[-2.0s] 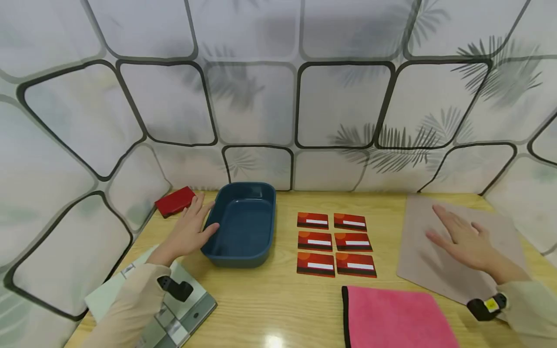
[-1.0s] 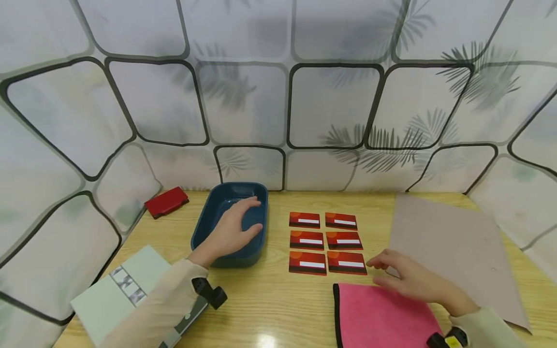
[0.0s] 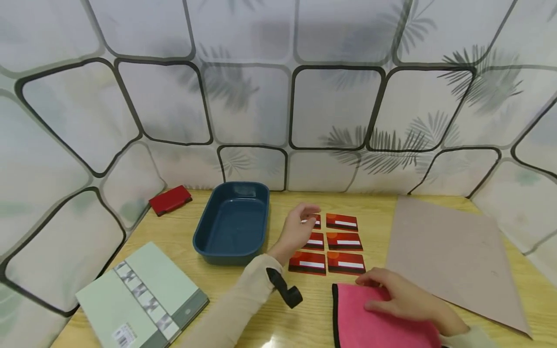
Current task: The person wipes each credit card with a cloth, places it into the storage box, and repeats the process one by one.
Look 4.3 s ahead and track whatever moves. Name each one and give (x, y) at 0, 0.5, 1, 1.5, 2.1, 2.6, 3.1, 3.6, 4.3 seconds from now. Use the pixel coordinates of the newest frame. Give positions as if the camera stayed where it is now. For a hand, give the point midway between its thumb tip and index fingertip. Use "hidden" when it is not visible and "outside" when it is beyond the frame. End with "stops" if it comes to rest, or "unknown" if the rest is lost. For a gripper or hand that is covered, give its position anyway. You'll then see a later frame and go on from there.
left hand: (318, 213) (313, 211) (305, 212) (304, 215) (301, 217) (301, 218) (302, 221) (303, 216) (311, 209)

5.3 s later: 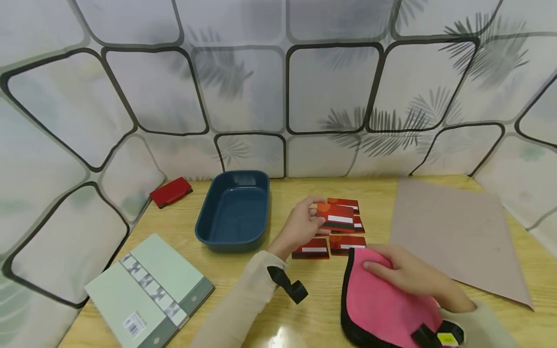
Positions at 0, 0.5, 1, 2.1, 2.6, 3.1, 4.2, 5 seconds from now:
red credit card: (335, 217) (340, 217) (338, 215) (326, 218) (324, 218) (321, 216) (317, 224) (327, 221)
pink cloth with black trim: (389, 303) (386, 291) (367, 271) (372, 246) (393, 245) (367, 258) (362, 251) (390, 245)
left hand: (326, 210) (330, 212) (335, 217) (318, 215) (310, 214) (317, 213) (322, 221) (311, 218)
right hand: (359, 265) (359, 252) (338, 234) (350, 210) (370, 208) (337, 222) (334, 218) (358, 210)

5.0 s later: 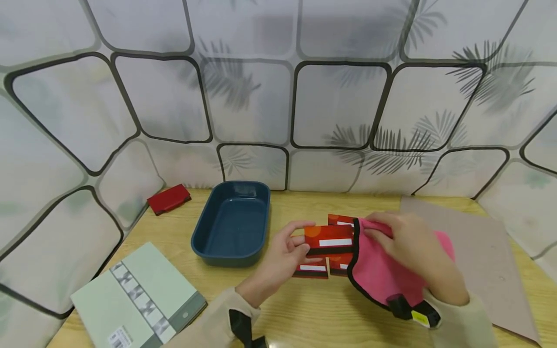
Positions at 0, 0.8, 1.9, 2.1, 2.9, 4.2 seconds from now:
red credit card: (329, 239) (330, 239) (330, 241) (336, 237) (325, 222) (317, 222)
pink cloth with black trim: (394, 268) (380, 280) (377, 271) (387, 268) (400, 270) (383, 287)
left hand: (313, 234) (326, 235) (327, 235) (328, 232) (311, 221) (300, 228)
right hand: (362, 228) (348, 238) (354, 233) (365, 231) (379, 229) (357, 248)

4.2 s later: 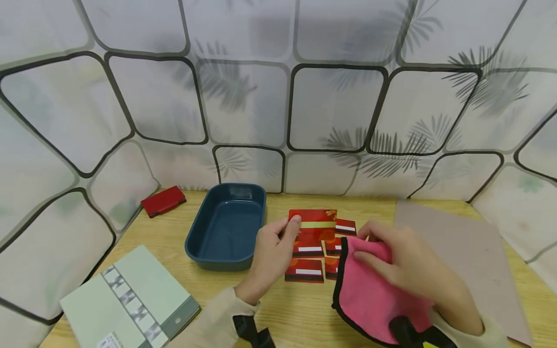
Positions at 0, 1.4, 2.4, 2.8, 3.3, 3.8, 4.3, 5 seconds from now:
red credit card: (312, 225) (317, 239) (328, 246) (332, 242) (328, 239) (318, 245) (323, 244) (331, 243)
pink cloth with black trim: (379, 292) (362, 285) (377, 277) (396, 273) (391, 287) (361, 285) (359, 284) (383, 271)
left hand: (296, 232) (317, 233) (321, 238) (315, 234) (312, 230) (320, 237) (325, 241) (318, 235)
right hand: (353, 252) (335, 247) (354, 238) (369, 233) (361, 245) (333, 247) (333, 247) (361, 232)

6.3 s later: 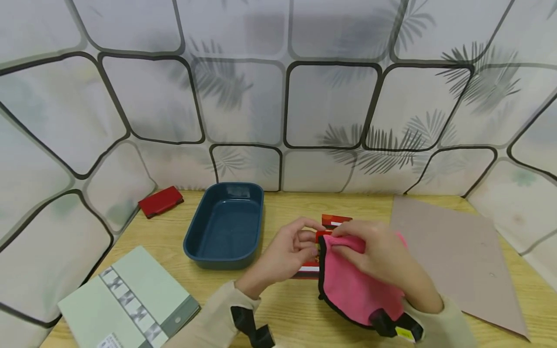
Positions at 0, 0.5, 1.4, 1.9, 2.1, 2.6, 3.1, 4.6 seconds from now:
red credit card: (319, 236) (319, 240) (285, 218) (241, 208) (234, 211) (238, 211) (243, 214) (243, 214)
pink cloth with black trim: (364, 282) (373, 274) (388, 275) (398, 292) (399, 300) (404, 306) (400, 301) (404, 298)
left hand: (321, 239) (308, 233) (266, 214) (226, 204) (221, 203) (223, 200) (227, 196) (325, 208)
right hand: (330, 246) (343, 237) (358, 237) (365, 251) (364, 259) (368, 266) (368, 258) (372, 255)

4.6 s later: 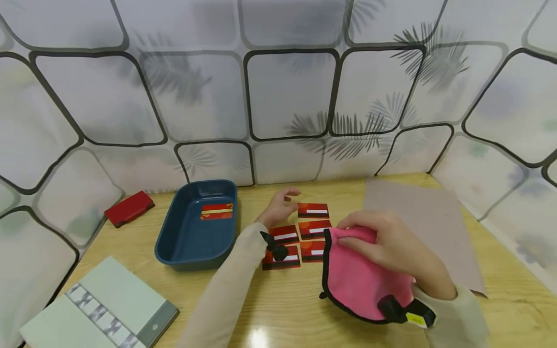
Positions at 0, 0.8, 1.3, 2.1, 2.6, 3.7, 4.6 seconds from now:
red credit card: (313, 210) (309, 206) (308, 207) (308, 196) (311, 205) hidden (282, 233)
pink cloth with black trim: (368, 276) (376, 287) (376, 293) (356, 263) (341, 254) (329, 260) (333, 258)
left hand: (299, 198) (300, 203) (303, 204) (303, 192) (309, 202) (301, 224) (284, 226)
right hand: (337, 239) (343, 253) (344, 258) (339, 229) (322, 220) (305, 226) (308, 224)

